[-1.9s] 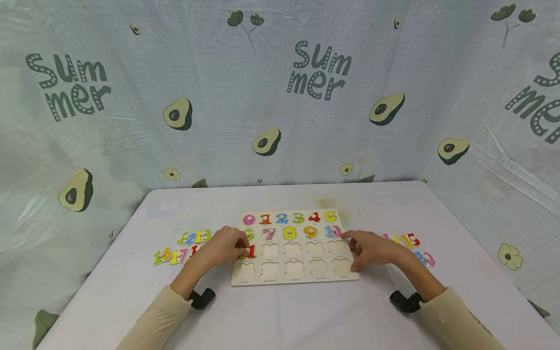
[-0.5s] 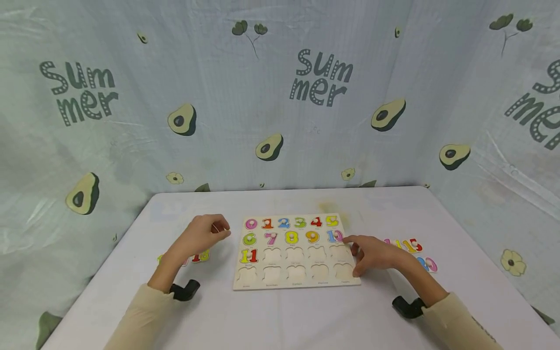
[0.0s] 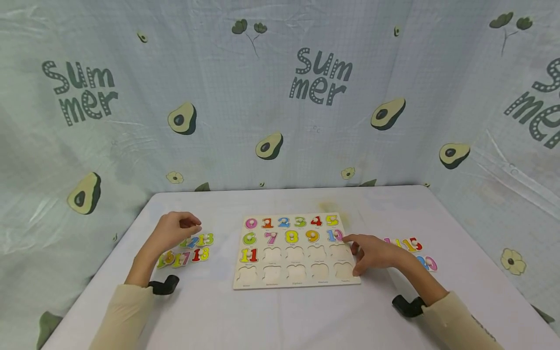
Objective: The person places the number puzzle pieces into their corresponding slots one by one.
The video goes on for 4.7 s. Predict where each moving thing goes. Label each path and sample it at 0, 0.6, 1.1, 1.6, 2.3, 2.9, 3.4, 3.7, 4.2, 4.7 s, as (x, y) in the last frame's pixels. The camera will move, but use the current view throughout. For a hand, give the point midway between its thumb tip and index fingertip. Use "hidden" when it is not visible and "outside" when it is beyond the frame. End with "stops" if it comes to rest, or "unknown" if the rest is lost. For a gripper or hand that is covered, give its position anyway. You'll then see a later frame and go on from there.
green and blue number 12 puzzle piece: (190, 242) (190, 242) (190, 241) (189, 242) (188, 239) (191, 235) (197, 233) (202, 232) (215, 233) (227, 234)
left hand: (198, 227) (194, 239) (190, 240) (189, 241) (187, 238) (190, 234) (197, 233) (203, 232) (214, 232) (225, 234)

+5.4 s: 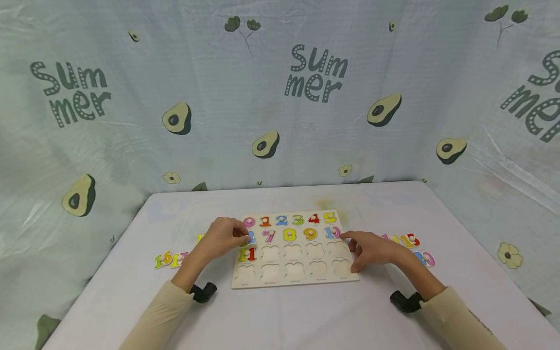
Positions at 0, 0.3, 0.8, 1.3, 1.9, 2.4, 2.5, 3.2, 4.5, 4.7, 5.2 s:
green and blue number 12 puzzle piece: (247, 238) (257, 240) (268, 248) (271, 252) stops
left hand: (245, 239) (257, 242) (266, 249) (269, 252) (270, 254) (269, 254) (269, 253) (256, 243) (205, 232) (205, 238) (204, 239)

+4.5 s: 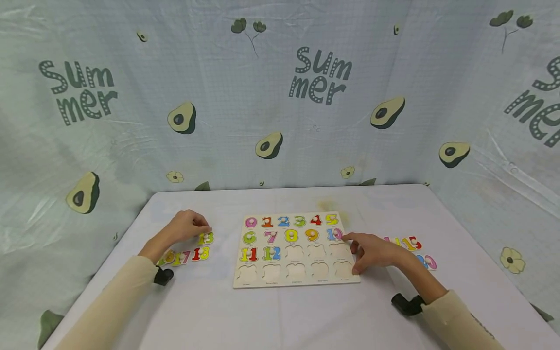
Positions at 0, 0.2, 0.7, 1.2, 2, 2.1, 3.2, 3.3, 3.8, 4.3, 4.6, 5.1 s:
yellow and green number 13 puzzle piece: (206, 238) (206, 238) (205, 239) (205, 237) (224, 232) (227, 232) (270, 233) (275, 234) (290, 244) (295, 251) stops
left hand: (207, 232) (207, 237) (206, 238) (205, 237) (222, 231) (225, 232) (269, 232) (273, 233) (288, 244) (293, 251) stops

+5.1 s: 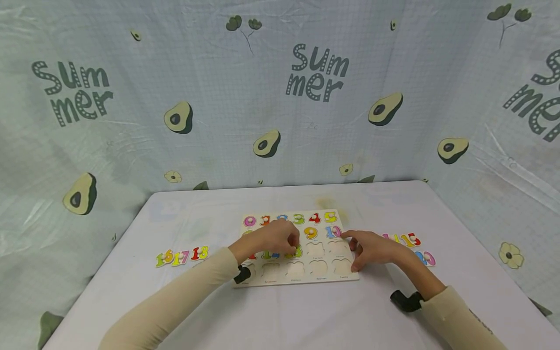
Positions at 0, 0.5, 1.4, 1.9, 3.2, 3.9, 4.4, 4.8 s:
left hand: (292, 251) (293, 252) (257, 235) (240, 248) stops
right hand: (341, 254) (341, 255) (342, 254) (342, 254) (369, 235) (386, 239) stops

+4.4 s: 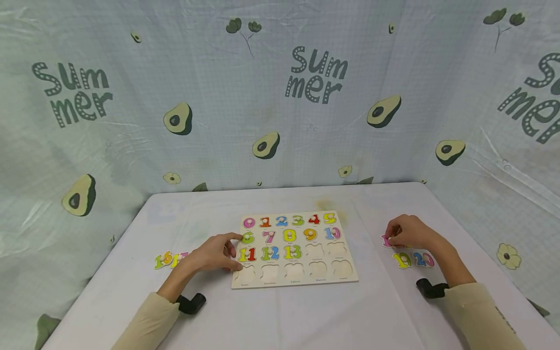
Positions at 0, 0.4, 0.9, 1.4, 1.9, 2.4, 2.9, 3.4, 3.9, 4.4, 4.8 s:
pink and yellow number 14 puzzle piece: (391, 240) (390, 240) (387, 238) (384, 237) (378, 235) (364, 231) (336, 232) (320, 239) (315, 249) stops
right hand: (384, 242) (383, 241) (381, 239) (375, 239) (370, 238) (356, 233) (331, 233) (315, 240) (310, 248) stops

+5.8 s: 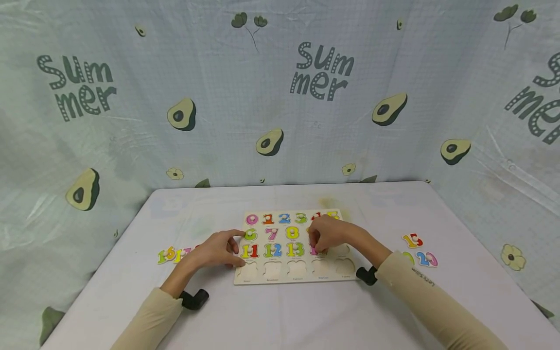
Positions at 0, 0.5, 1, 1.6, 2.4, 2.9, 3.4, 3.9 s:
right hand: (312, 250) (311, 249) (326, 236) (366, 226) (399, 231) (409, 236) (407, 239) (407, 241)

